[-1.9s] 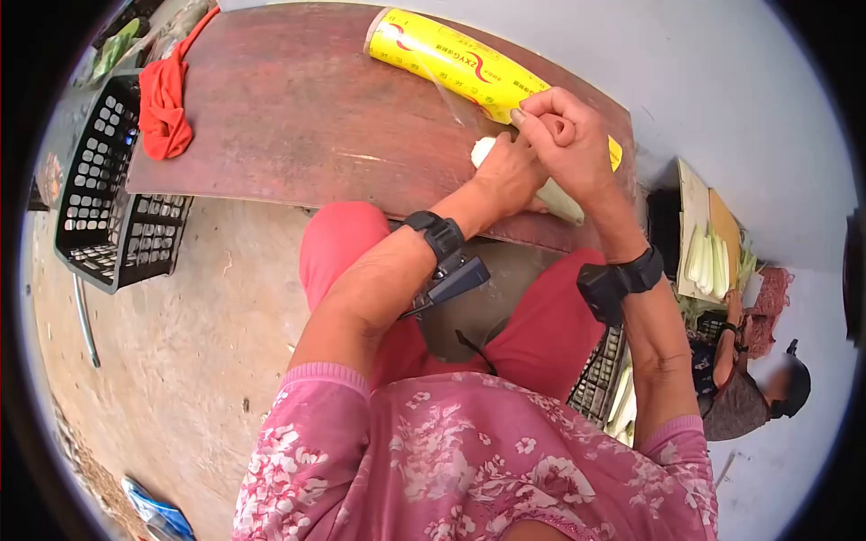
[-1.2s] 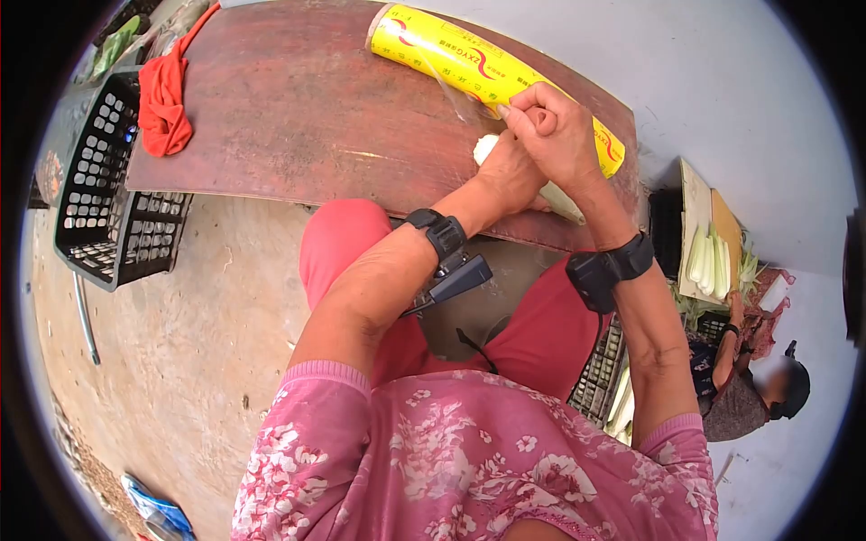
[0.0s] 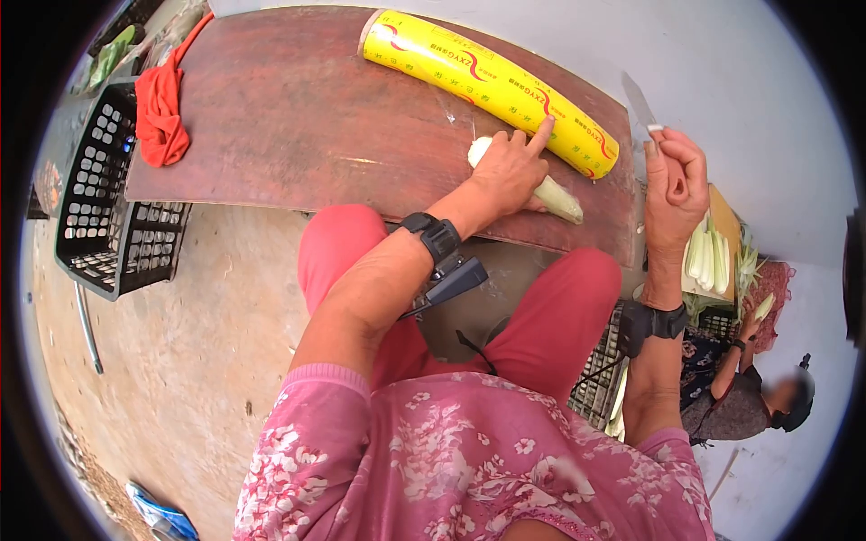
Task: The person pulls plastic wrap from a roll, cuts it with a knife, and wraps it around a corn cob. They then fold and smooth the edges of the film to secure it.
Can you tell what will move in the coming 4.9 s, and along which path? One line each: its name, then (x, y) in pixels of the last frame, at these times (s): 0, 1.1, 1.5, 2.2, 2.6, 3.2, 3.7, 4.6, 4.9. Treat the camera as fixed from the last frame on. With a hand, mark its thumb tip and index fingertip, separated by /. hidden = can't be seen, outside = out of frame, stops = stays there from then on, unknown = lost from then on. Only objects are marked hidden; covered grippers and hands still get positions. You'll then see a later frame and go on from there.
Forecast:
pale green corn cob: (529, 181) (528, 177) (532, 172) (531, 168) (527, 167) (524, 164) (535, 168) (545, 169) (544, 168)
knife with pink handle: (655, 128) (622, 195) stops
left hand: (538, 205)/(530, 175) (535, 194)/(536, 161) (528, 189)/(534, 156) (527, 190)/(522, 151) (510, 187)/(516, 149) (440, 157)/(436, 141) (529, 194)/(532, 147) (521, 181)/(523, 147) (521, 182)/(524, 145)
right hand: (648, 147)/(658, 143) (532, 211)/(545, 170) (534, 198)/(541, 163) (538, 196)/(541, 157) (533, 192)/(536, 154) (532, 184)/(536, 154) (535, 185)/(536, 149) (602, 224)/(602, 196) (565, 195)/(577, 171)

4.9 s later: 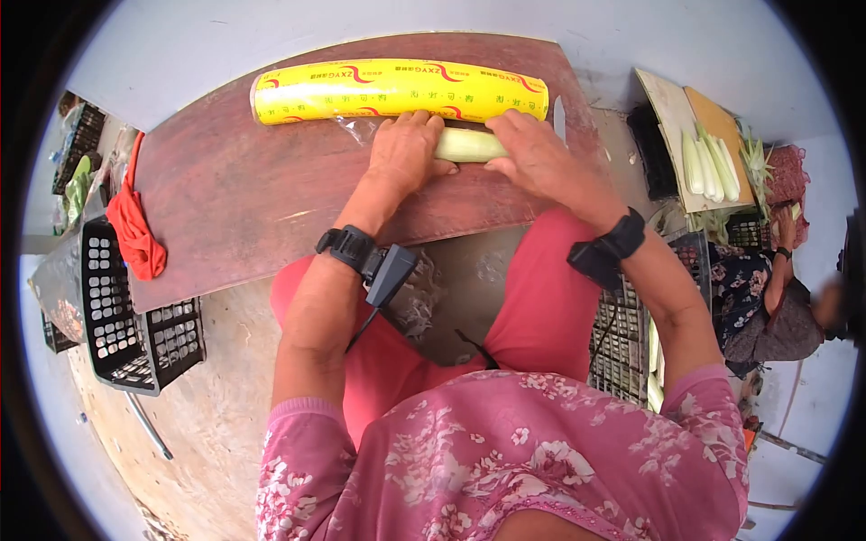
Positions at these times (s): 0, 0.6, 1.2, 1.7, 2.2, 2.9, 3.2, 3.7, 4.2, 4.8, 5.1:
pale green corn cob: (464, 145) (469, 148) (467, 151) (467, 150) (463, 155) (465, 154) (462, 154) (458, 155) (455, 159) stops
knife with pink handle: (560, 128) (561, 133) (564, 153) stops
left hand: (449, 168)/(436, 131) (446, 169)/(437, 133) (445, 172)/(435, 136) (444, 170)/(437, 135) (443, 176)/(437, 137) (441, 176)/(436, 133) (442, 174)/(436, 134) (445, 175)/(433, 136) (439, 182)/(432, 133) (392, 197)/(381, 162) (479, 185)/(471, 153)
right hand: (496, 164)/(497, 134) (542, 145)/(548, 148) (533, 140)/(539, 141) (512, 156)/(507, 136) (493, 186)/(494, 152) (538, 186)/(546, 163) (489, 173)/(487, 138) (471, 177)/(471, 147) (477, 183)/(475, 157) stops

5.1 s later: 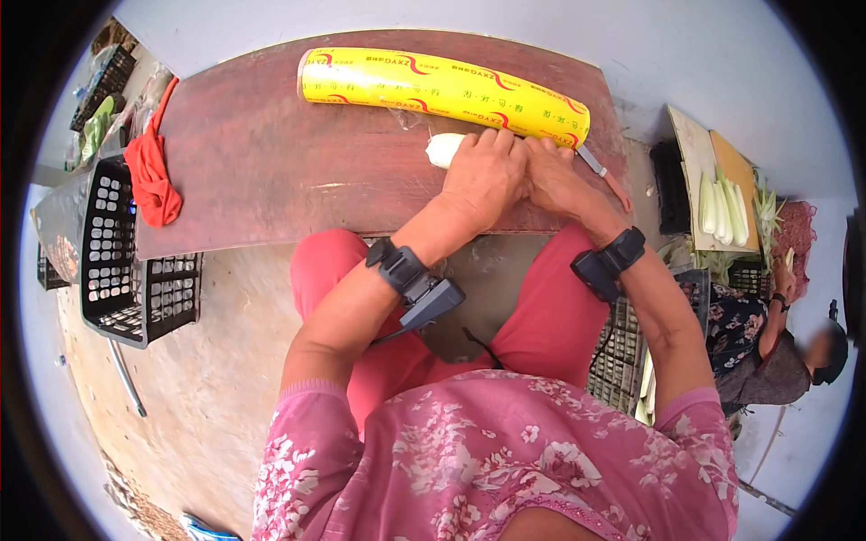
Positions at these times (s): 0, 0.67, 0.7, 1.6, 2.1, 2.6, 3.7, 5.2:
knife with pink handle: (602, 172) (602, 172) (602, 172) (609, 174) (560, 136) (535, 137) (511, 125) (545, 134)
left hand: (518, 188)/(515, 156) (501, 182)/(507, 150) stops
right hand: (516, 184)/(517, 159) (532, 192)/(532, 160) (535, 193)/(535, 162) (609, 178)/(616, 178) (574, 146)/(579, 139) (548, 145)/(553, 140) (524, 133)/(523, 122) (554, 142)/(553, 137)

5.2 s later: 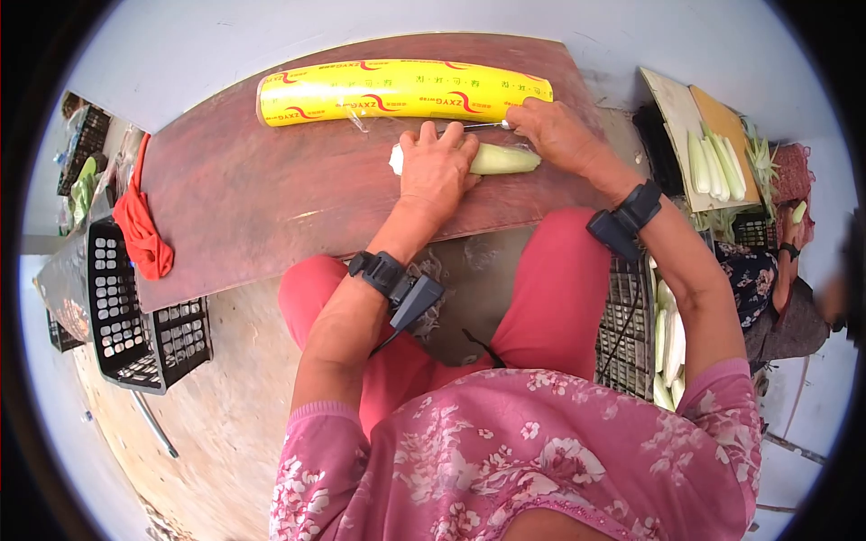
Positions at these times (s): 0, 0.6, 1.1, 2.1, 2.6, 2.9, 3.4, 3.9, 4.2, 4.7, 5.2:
pale green corn cob: (468, 158) (465, 164) (449, 188) (445, 203) (449, 245) (465, 275) (505, 299) (515, 305) (511, 303) (515, 305) (515, 319)
knife with pink handle: (503, 124) (613, 156) (582, 158) stops
left hand: (471, 176)/(473, 142) (467, 184)/(465, 155) (444, 208)/(450, 173) (414, 225)/(415, 182) (377, 246)/(396, 203) (402, 303)/(409, 251) (487, 376)/(484, 339) (492, 372)/(486, 332) (498, 377)/(495, 340) (499, 375)/(493, 336) (508, 387)/(496, 346)
right hand: (518, 129)/(517, 124) (627, 169)/(627, 161) (588, 164)/(591, 168) (468, 228)/(488, 198) (506, 277)/(519, 266) (533, 287)/(520, 269) (574, 249)/(565, 228) (538, 303)/(543, 309) (543, 292)/(545, 297) (553, 294)/(559, 292) (571, 295)/(570, 293)

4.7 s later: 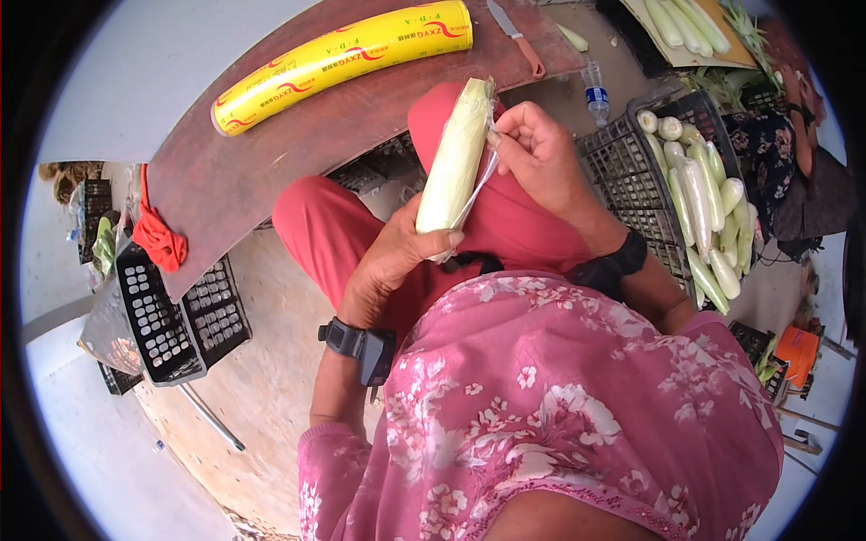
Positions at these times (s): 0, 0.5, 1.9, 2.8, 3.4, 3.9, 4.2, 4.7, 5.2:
pale green corn cob: (456, 158) (456, 168) (340, 268) (348, 269) (349, 265) (348, 266) (350, 263) (349, 263) (363, 265)
left hand: (462, 236)/(457, 204) (473, 246)/(461, 213) (375, 328)/(350, 290) (381, 326)/(343, 286) (381, 325)/(344, 286) (379, 323)/(345, 286) (380, 322)/(346, 287) (376, 323)/(343, 287) (383, 320)/(339, 292)
right hand: (491, 136)/(499, 133) (504, 127)/(503, 126) (344, 201)/(351, 187) (347, 193)/(343, 184) (352, 201)/(361, 196) (344, 206)/(359, 197) (357, 195)/(370, 194) (362, 177)/(359, 168) (364, 214)/(383, 211)

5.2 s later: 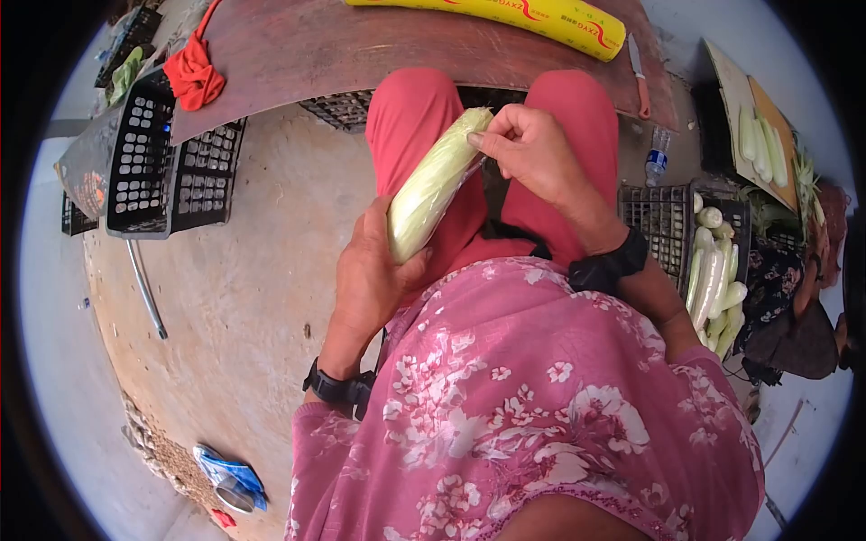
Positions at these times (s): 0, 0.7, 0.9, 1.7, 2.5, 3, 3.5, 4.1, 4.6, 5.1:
pale green corn cob: (436, 184) (435, 180) (429, 175) (418, 173) (410, 181) (406, 181) (415, 172) (411, 185) (411, 161) (428, 195)
left hand: (421, 252)/(390, 200) (429, 253)/(403, 198) (423, 250)/(403, 196) (400, 246)/(397, 198) (371, 268)/(364, 239) (373, 167)/(370, 170) (413, 226)/(386, 190) (414, 203)/(396, 187) (441, 200)/(410, 165) (390, 165)/(387, 145)
right hand: (470, 135)/(485, 144) (491, 127)/(503, 120) (486, 127)/(500, 122) (471, 127)/(449, 102) (466, 121)/(449, 109) (464, 127)/(450, 112) (458, 130)/(444, 116) (462, 132)/(445, 118) (434, 79)/(414, 72) (366, 153)/(362, 149)

